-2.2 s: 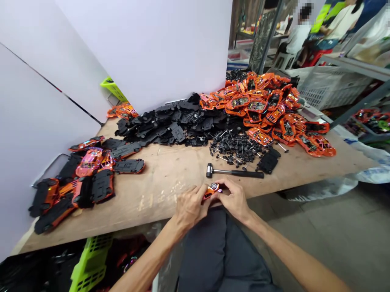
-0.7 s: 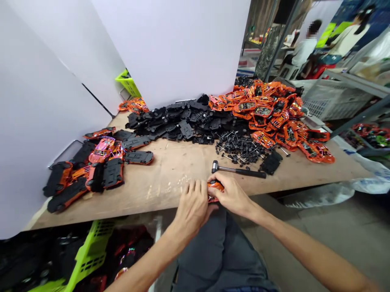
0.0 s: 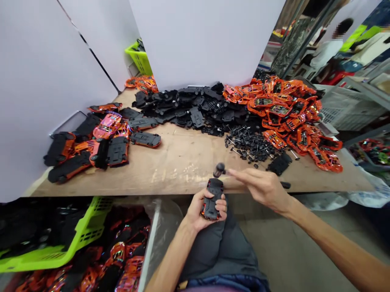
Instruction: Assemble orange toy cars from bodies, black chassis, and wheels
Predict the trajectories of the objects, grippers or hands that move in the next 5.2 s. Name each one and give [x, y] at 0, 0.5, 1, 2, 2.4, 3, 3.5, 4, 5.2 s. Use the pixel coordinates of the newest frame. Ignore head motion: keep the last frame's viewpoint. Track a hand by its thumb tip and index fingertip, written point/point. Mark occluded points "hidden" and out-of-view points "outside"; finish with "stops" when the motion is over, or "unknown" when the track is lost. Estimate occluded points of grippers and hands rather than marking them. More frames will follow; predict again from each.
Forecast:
assembled orange toy car: [213, 200] [213, 198] [212, 198] [210, 173] [205, 169] [111, 134] [113, 131] [113, 131] hidden
small black-handled hammer: [250, 178] [253, 175] [246, 173] [245, 170] stops
bunch of black chassis: hidden hidden hidden hidden hidden [204, 106] [205, 122] [189, 148] [205, 140]
bunch of orange car bodies: [323, 154] [323, 154] [323, 154] [323, 154] [323, 154] [323, 154] [323, 154] [323, 154] [328, 147]
left hand: [212, 196]/[220, 194] [211, 195]/[219, 193] [212, 194]/[219, 194] [213, 178]/[213, 171] [210, 176]/[207, 169] [113, 124]/[110, 126] [188, 140]/[174, 119] [193, 159]/[173, 133] [302, 151]/[311, 134]
right hand: [245, 182]/[229, 173] [242, 181]/[228, 172] [244, 177]/[235, 169] [223, 176]/[223, 169] [221, 174]/[217, 166] [198, 89]/[206, 85] [203, 109]/[206, 105] [189, 143]/[186, 131] unknown

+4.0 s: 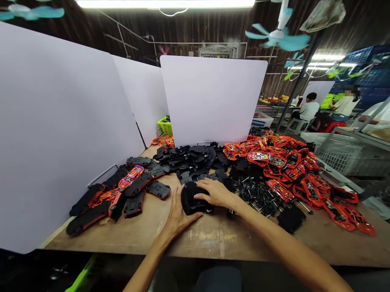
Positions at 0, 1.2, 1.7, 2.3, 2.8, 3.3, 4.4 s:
bunch of black chassis: [196, 199] [204, 201] stops
bunch of orange car bodies: [344, 211] [343, 200] [333, 203] [336, 200] [338, 199] [351, 181] [227, 168]
bunch of orange car bodies: hidden hidden hidden hidden hidden [287, 168] [309, 188]
left hand: [199, 211]/[184, 184] [310, 204]/[312, 185] [310, 205]/[318, 180] [316, 207]/[327, 184] [322, 204]/[330, 182] [325, 176]/[346, 161] [304, 194]/[314, 174]

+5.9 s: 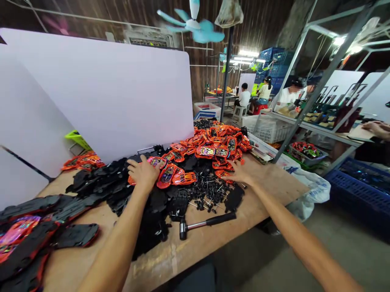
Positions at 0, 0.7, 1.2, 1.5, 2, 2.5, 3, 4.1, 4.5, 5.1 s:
bunch of black chassis: [149, 227] [149, 227] [149, 227] [149, 227] [145, 228] [148, 211] stops
bunch of orange car bodies: [149, 166] [145, 179] stops
bunch of orange car bodies: [225, 169] [229, 159] [171, 152] [158, 164] [161, 164] stops
black car chassis: hidden hidden hidden hidden hidden hidden [134, 216] [157, 254] [181, 263] [179, 253]
wheel axle: hidden hidden hidden hidden hidden hidden [197, 195] [180, 230] [177, 264] [168, 260]
left hand: [161, 162]/[143, 158] [220, 164]/[226, 154] [172, 164]/[175, 145] [155, 177]/[155, 152] [126, 229]/[122, 224] [114, 210]/[121, 209] [147, 212]/[137, 207] [150, 247]/[152, 234] [171, 262]/[172, 262] [167, 253]/[167, 249]

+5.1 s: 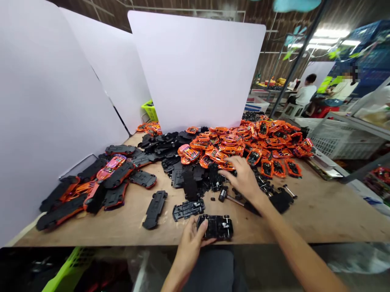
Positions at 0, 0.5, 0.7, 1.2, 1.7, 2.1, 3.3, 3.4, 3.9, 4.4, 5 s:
black car chassis: [216, 227] [204, 219] [212, 226] [215, 236] [213, 234] [213, 235] [220, 219] [222, 219] [228, 220] [225, 222] [225, 222]
wheel axle: [205, 227] [195, 217] [201, 225] hidden hidden hidden hidden hidden hidden hidden hidden
orange car body: [218, 157] [221, 151] [235, 168] [216, 232] [214, 230] [214, 231] [220, 223] [222, 224] [229, 224] [226, 227] [225, 227]
left hand: [207, 222]/[204, 218] [200, 210]/[194, 215] [204, 220]/[203, 220] [208, 224]/[209, 226] [208, 226]/[208, 228] [208, 229]/[206, 230] [214, 229]/[211, 220] [220, 232]/[218, 221] [231, 237]/[226, 226] [232, 230]/[225, 225] [225, 222]/[222, 225]
right hand: [220, 175]/[220, 165] [219, 158]/[221, 147] [226, 178]/[227, 166] [217, 248]/[214, 222] [216, 246]/[212, 221] [217, 246]/[210, 225] [230, 223]/[228, 215] [231, 224]/[229, 217] [228, 224]/[228, 219] [232, 232]/[237, 213] [230, 229]/[230, 223]

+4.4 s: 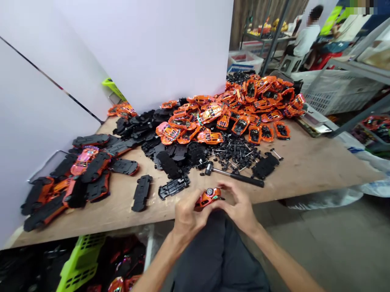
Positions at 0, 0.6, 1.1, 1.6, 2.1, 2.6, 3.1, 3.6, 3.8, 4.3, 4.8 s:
small black-handled hammer: [235, 176] [235, 176] [235, 176] [240, 176] [236, 207] [234, 200] [241, 186] stops
black car chassis: [208, 194] [209, 193] [214, 197] [205, 222] [204, 223] [204, 219] [207, 221] [212, 202] [213, 205] [203, 227] hidden
orange car body: [208, 198] [208, 198] [217, 199] [204, 237] [202, 239] [201, 235] [208, 236] [212, 197] [212, 199] [202, 222] outside
left hand: [215, 200]/[209, 196] [208, 194]/[207, 196] [217, 218]/[213, 202] [205, 222]/[214, 215] [203, 221]/[213, 214] [203, 220]/[213, 213] [210, 219]/[216, 217] [208, 207]/[208, 195] [209, 203]/[210, 192] [209, 232]/[206, 217] outside/[80, 288]
right hand: [214, 202]/[219, 184] [214, 199]/[213, 193] [214, 197]/[212, 192] [223, 176]/[221, 171] [226, 202]/[208, 195] [221, 194]/[207, 190] [228, 186]/[222, 180] [221, 201]/[220, 190] [223, 198]/[223, 190] [218, 222]/[212, 214] [155, 208]/[138, 204]

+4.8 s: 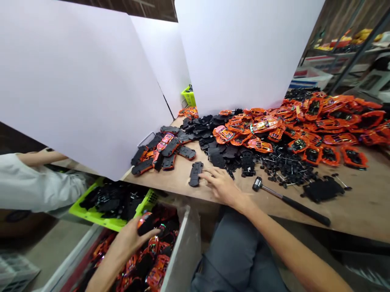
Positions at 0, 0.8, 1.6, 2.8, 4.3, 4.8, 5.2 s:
black car chassis: [196, 174] [224, 173] [240, 180] [231, 193] [237, 193] [235, 194] [243, 199]
wheel axle: hidden [274, 154] [252, 176] [222, 189] hidden hidden hidden
orange car body: [260, 145] [260, 145] [260, 145] [260, 142] [236, 188] [235, 189] [243, 195]
left hand: [159, 228]/[152, 220] [225, 168]/[224, 170] [234, 170]/[234, 173] [229, 184]/[226, 185] [225, 178]/[229, 185] [233, 182]/[228, 189] [239, 186]/[234, 195]
right hand: [209, 185]/[200, 177] [270, 154]/[268, 154] [253, 177]/[256, 179] [259, 146]/[262, 137] [237, 196]/[235, 180] [238, 199]/[234, 184] [245, 205]/[243, 188]

